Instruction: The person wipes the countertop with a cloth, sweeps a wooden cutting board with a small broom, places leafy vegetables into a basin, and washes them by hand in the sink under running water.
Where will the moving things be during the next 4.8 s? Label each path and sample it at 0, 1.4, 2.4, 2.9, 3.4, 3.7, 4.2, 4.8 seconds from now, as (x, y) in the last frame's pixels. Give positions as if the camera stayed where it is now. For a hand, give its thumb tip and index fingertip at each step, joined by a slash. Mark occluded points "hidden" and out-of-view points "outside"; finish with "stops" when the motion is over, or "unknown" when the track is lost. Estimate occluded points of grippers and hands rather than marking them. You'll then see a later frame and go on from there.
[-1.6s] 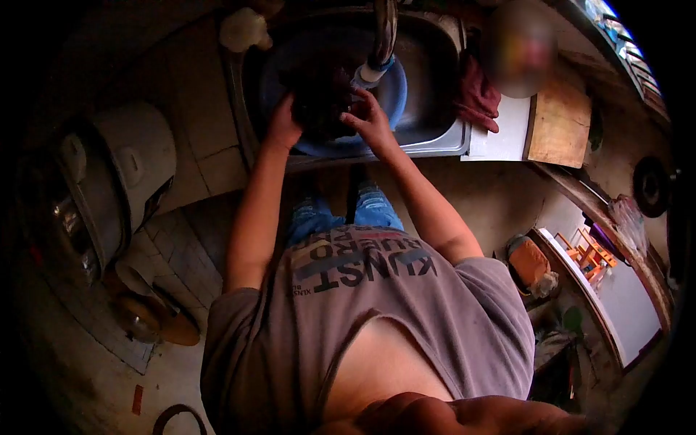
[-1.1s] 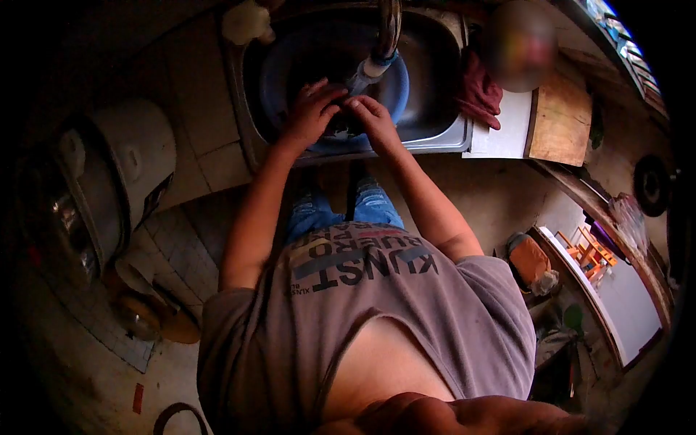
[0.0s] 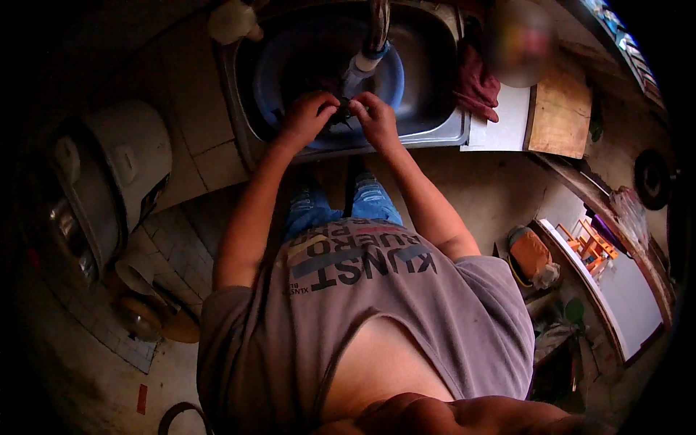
left hand: (334, 107)/(335, 103) (342, 107)/(344, 107) (350, 108)/(354, 110) (304, 83)/(298, 72) (330, 89)/(333, 73) (311, 90)/(310, 81) (292, 91)/(299, 89) (288, 107)/(298, 96)
right hand: (352, 105)/(354, 102) (362, 98)/(356, 104) (372, 96)/(364, 99) (422, 129)/(417, 129) (379, 161)/(380, 158) (384, 164)/(383, 158) (349, 116)/(347, 108) (344, 115)/(344, 109)

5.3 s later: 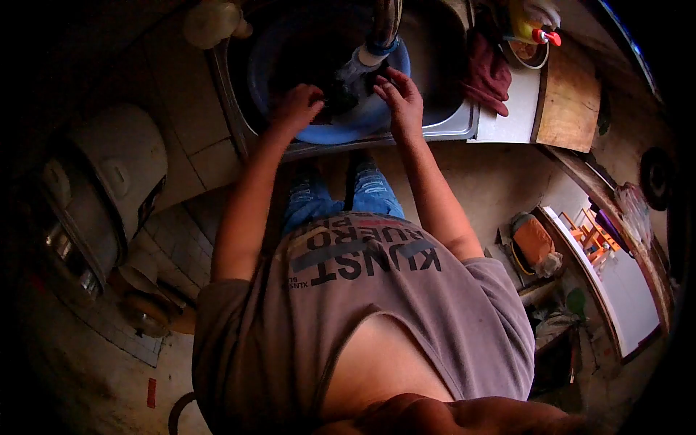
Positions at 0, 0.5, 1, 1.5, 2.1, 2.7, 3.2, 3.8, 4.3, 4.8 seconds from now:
left hand: (317, 102)/(316, 91) (312, 85)/(324, 83) (302, 89)/(310, 69) (300, 76)/(291, 64) (340, 109)/(342, 97) (337, 112)/(339, 108) (349, 107)/(348, 105) (352, 110)/(356, 92) (362, 115)/(367, 110) (367, 112)/(374, 117)
right hand: (387, 83)/(386, 72) (385, 92)/(380, 87) (331, 108)/(324, 101) (375, 83)/(369, 84) (379, 81)/(359, 79) (361, 102)/(360, 94) (361, 103)/(358, 100) (374, 97)/(367, 95) (380, 95)/(373, 93) (383, 93)/(376, 97)

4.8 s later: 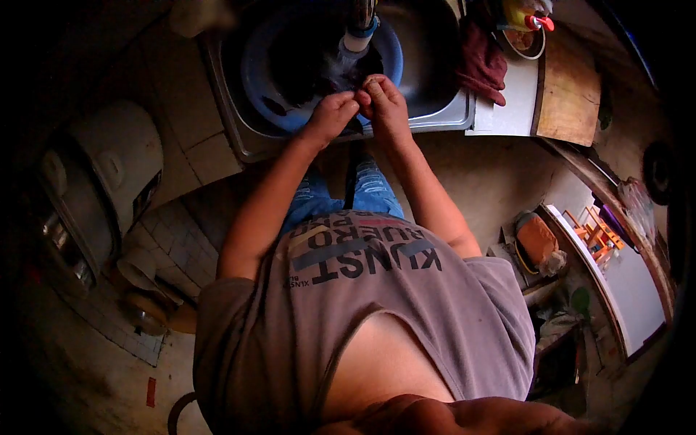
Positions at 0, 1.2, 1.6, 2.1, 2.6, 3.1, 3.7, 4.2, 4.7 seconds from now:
left hand: (358, 101)/(366, 106) (314, 30)/(303, 20) (317, 61)/(320, 54) (306, 89)/(293, 67) (311, 66)/(308, 55) (298, 75)/(295, 60) (317, 79)/(319, 72) (313, 85)/(318, 79) (315, 94)/(316, 87)
right hand: (372, 80)/(366, 85) (384, 149)/(384, 145) (400, 118)/(393, 118) (383, 54)/(379, 49) (324, 73)/(324, 67) (348, 81)/(348, 71) (335, 98)/(333, 90) (331, 87)/(335, 73) (332, 95)/(334, 86)

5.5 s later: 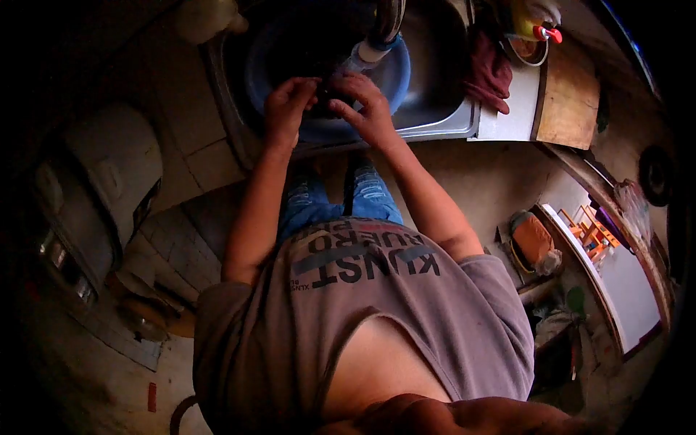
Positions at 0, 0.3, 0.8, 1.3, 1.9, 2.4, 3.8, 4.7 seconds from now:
left hand: (310, 82)/(316, 81) (317, 85)/(322, 85) (326, 89)/(325, 90) (325, 89)/(325, 89) (321, 82)/(321, 83) (324, 84)/(325, 82) (383, 145)/(381, 142) (347, 106)/(345, 97)
right hand: (337, 99)/(337, 86) (346, 94)/(341, 89) (337, 106)/(341, 97) (344, 99)/(343, 93) (333, 106)/(333, 97) (344, 96)/(342, 95) (389, 156)/(394, 151) (413, 139)/(411, 131)

